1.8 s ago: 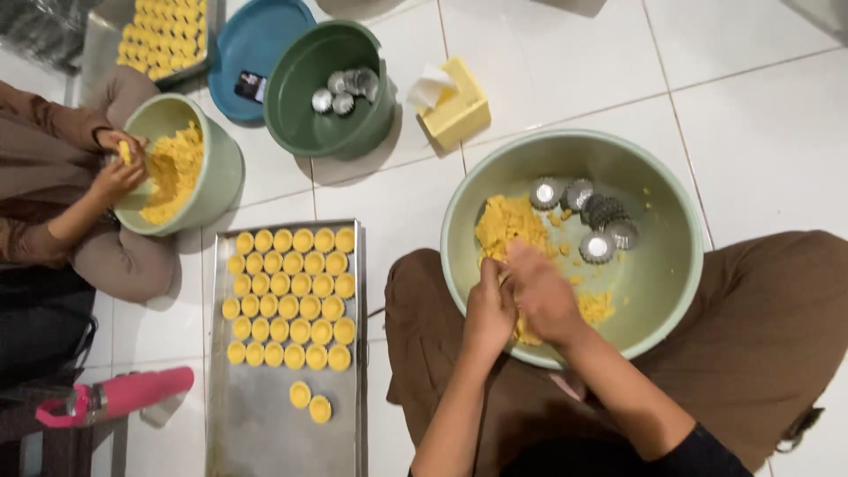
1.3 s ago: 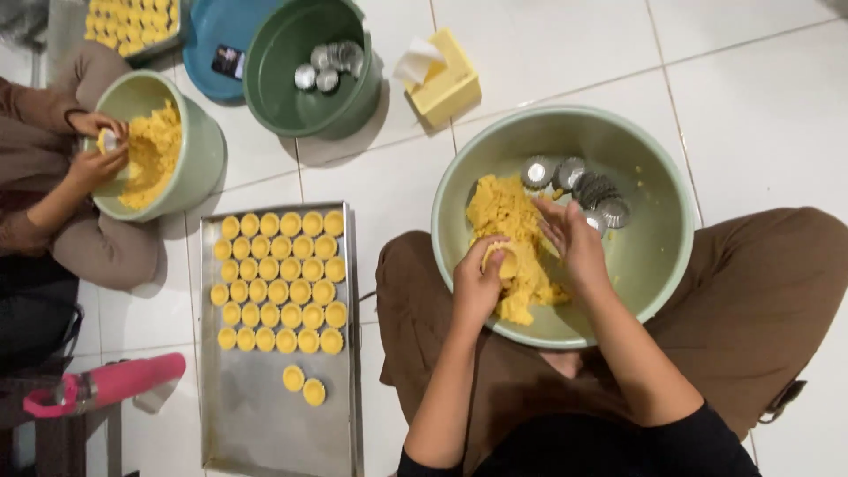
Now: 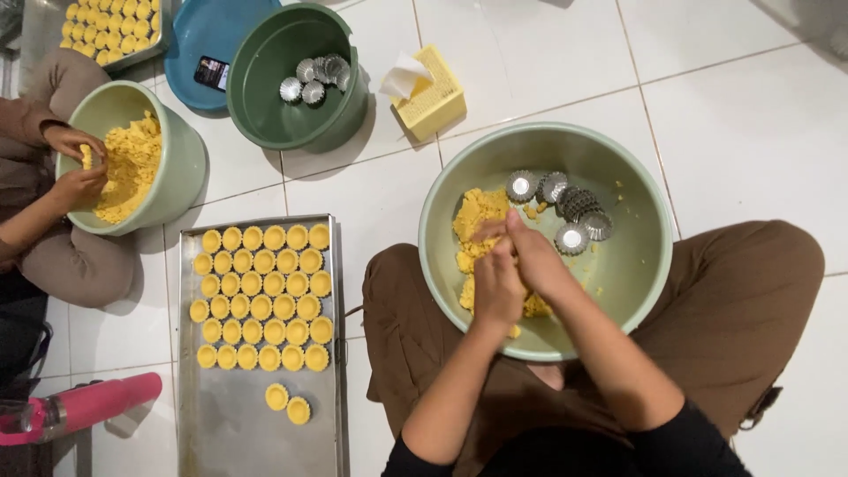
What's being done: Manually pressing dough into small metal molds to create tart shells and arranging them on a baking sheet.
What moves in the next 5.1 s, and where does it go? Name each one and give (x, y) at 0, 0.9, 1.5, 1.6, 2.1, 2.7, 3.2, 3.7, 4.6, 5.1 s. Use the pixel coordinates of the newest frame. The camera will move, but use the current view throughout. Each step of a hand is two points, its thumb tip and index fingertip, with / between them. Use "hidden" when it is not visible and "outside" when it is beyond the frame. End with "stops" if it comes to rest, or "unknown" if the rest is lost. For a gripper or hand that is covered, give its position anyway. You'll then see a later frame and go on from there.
left hand: (494, 248)/(536, 250) (497, 245)/(497, 229) (504, 250)/(500, 235) (509, 252)/(505, 238) (507, 251)/(500, 234) (502, 252)/(499, 235) (499, 259)/(500, 243) (505, 263)/(504, 249) (438, 251)/(483, 250) (505, 270)/(535, 260)
right hand: (508, 198)/(483, 255) (514, 247)/(516, 235) (532, 245)/(529, 239) (518, 255)/(520, 246) (531, 243)/(529, 237) (515, 260)/(517, 248) (510, 252)/(511, 249) (512, 259)/(514, 253) (498, 268)/(495, 253) (514, 226)/(489, 221)

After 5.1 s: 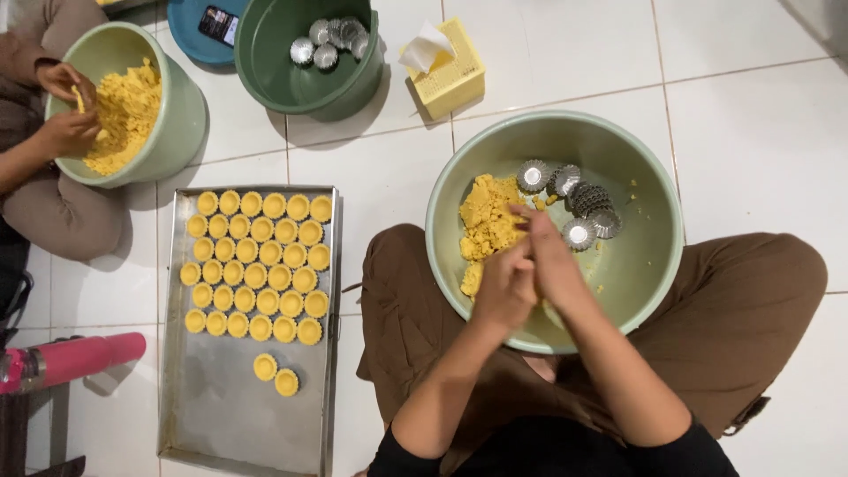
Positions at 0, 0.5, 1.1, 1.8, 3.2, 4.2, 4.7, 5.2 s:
small fluted metal tart mold: (514, 257) (527, 252) (262, 364) (292, 431) stops
small fluted metal tart mold: (578, 235) (578, 235) (578, 235) (578, 235) (518, 237) (500, 243) (491, 245) (498, 248)
left hand: (525, 259)/(550, 253) (447, 219)/(518, 225) (285, 348)/(254, 357) (337, 279)/(318, 278) (514, 227)/(522, 216) (494, 232)/(519, 232) (465, 214)/(508, 224) (511, 239)/(498, 226)
right hand: (539, 216)/(509, 209) (527, 246)/(535, 225) (492, 329)/(511, 268) (519, 328)/(519, 326) (550, 289)/(554, 277) (505, 249)/(495, 240) (507, 261)/(519, 242) (516, 256)/(522, 240)

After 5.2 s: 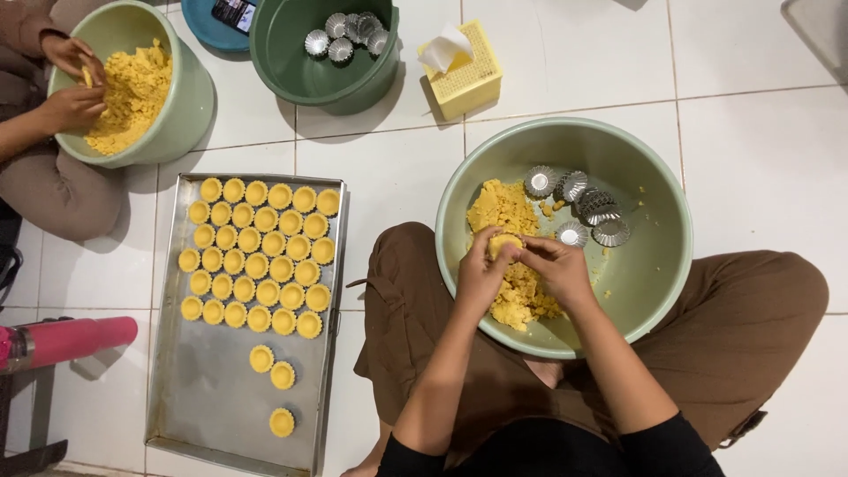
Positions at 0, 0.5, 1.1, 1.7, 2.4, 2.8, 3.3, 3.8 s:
small fluted metal tart mold: (505, 246) (509, 256) (520, 252) (513, 256) (513, 257) (517, 256) (527, 253) (531, 256)
left hand: (515, 239)/(502, 227) (511, 254)/(513, 244) (514, 252)/(513, 237) (509, 253)/(502, 256) (515, 252)/(505, 254) (512, 247)/(502, 249) (523, 246)/(514, 250) (527, 251)/(516, 250)
right hand: (518, 257)/(524, 242) (516, 263)/(522, 249) (521, 260)/(523, 247) (518, 266)/(517, 250) (518, 262)/(518, 254) (519, 262)/(519, 261) (528, 260)/(529, 255) (531, 262)/(532, 251)

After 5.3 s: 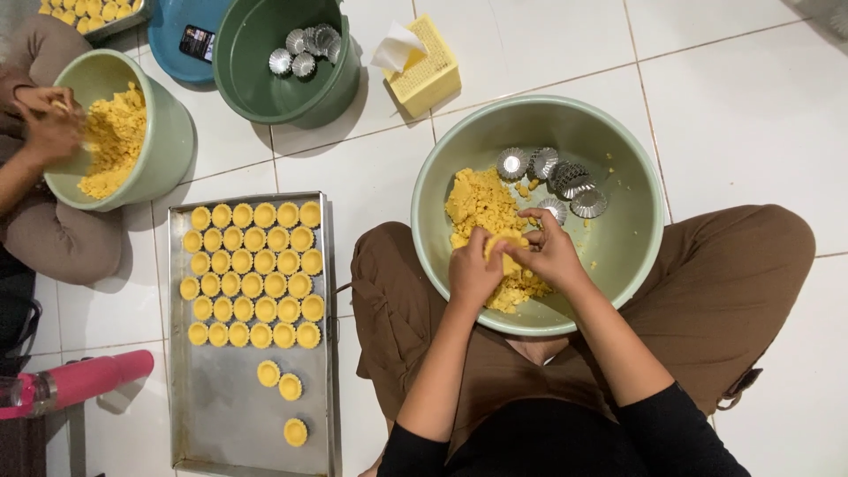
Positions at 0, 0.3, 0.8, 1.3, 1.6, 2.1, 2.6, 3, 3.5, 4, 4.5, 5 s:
small fluted metal tart mold: (504, 246) (505, 246) (494, 248) (485, 247) (460, 252) (465, 252) stops
left hand: (505, 240)/(492, 239) (509, 243)/(494, 245) (496, 239)/(480, 248) (485, 240)/(473, 238) (469, 252)/(463, 244) (467, 247)/(472, 239) (482, 256)/(465, 231) (468, 271)/(467, 231) (468, 254)/(470, 235) (475, 257)/(466, 237) (469, 255)/(468, 240) (468, 249)/(465, 240)
right hand: (508, 247)/(517, 216) (512, 248)/(522, 217) (505, 249)/(516, 214) (496, 249)/(505, 217) (445, 265)/(443, 236) (457, 290)/(442, 247) (458, 257)/(458, 242) (463, 263)/(465, 226) (493, 233)/(480, 228) (457, 263)/(451, 237) (475, 240)/(474, 218) (484, 233)/(478, 228)

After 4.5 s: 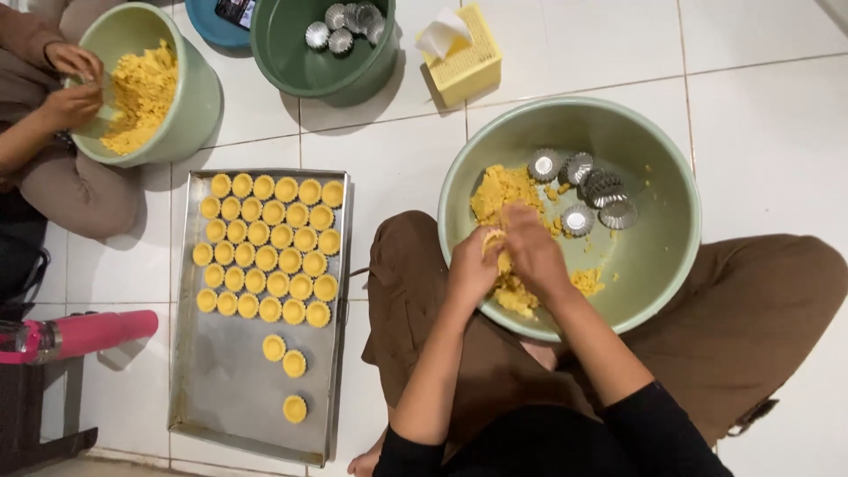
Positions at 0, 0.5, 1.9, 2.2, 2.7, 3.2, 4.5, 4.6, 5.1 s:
small fluted metal tart mold: (496, 245) (500, 247) (505, 245) hidden hidden hidden (518, 267) (520, 261) (528, 229)
left hand: (498, 249)/(498, 234) (500, 242)/(497, 233) (507, 243)/(511, 233) (508, 251)/(509, 233) (511, 252)/(514, 232) (517, 252)/(517, 247) (484, 229)/(521, 260) (517, 240)/(526, 272) (495, 208)/(526, 206)
right hand: (507, 234)/(506, 211) (518, 228)/(513, 222) (537, 238)/(528, 199) (513, 262)/(504, 269) (501, 256)/(485, 234) (509, 276)/(494, 250) (515, 215)/(494, 252) (516, 212)/(489, 210) (527, 228)/(539, 202)

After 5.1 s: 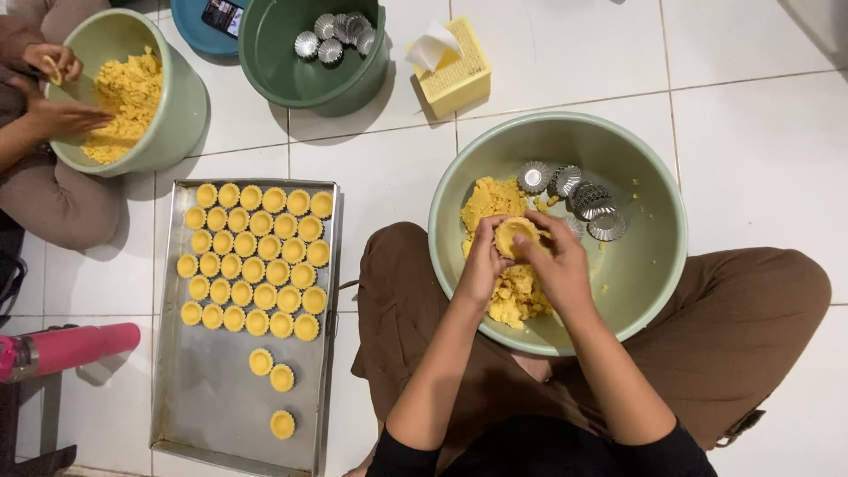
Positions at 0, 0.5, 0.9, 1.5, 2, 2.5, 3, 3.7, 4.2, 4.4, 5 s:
small fluted metal tart mold: (515, 237) (511, 243) (510, 243) (509, 243) (508, 250) (508, 250) (504, 251) (498, 250) (503, 254) stops
left hand: (484, 217)/(513, 215) (503, 247)/(511, 221) (499, 257)/(506, 219) (495, 267)/(501, 225) (488, 265)/(507, 223) (483, 246)/(503, 223) (480, 245)/(503, 224) (472, 228)/(479, 234) (507, 249)/(504, 232) (514, 254)/(512, 239) (515, 254)/(510, 240)
right hand: (515, 236)/(526, 210) (514, 241)/(521, 225) (511, 236)/(517, 219) (506, 242)/(512, 215) (514, 241)/(514, 226) (504, 255)/(511, 225) (505, 245)/(507, 228) (509, 246)/(504, 222) (522, 247)/(523, 233) (522, 250)/(523, 240) (522, 252)/(527, 242)

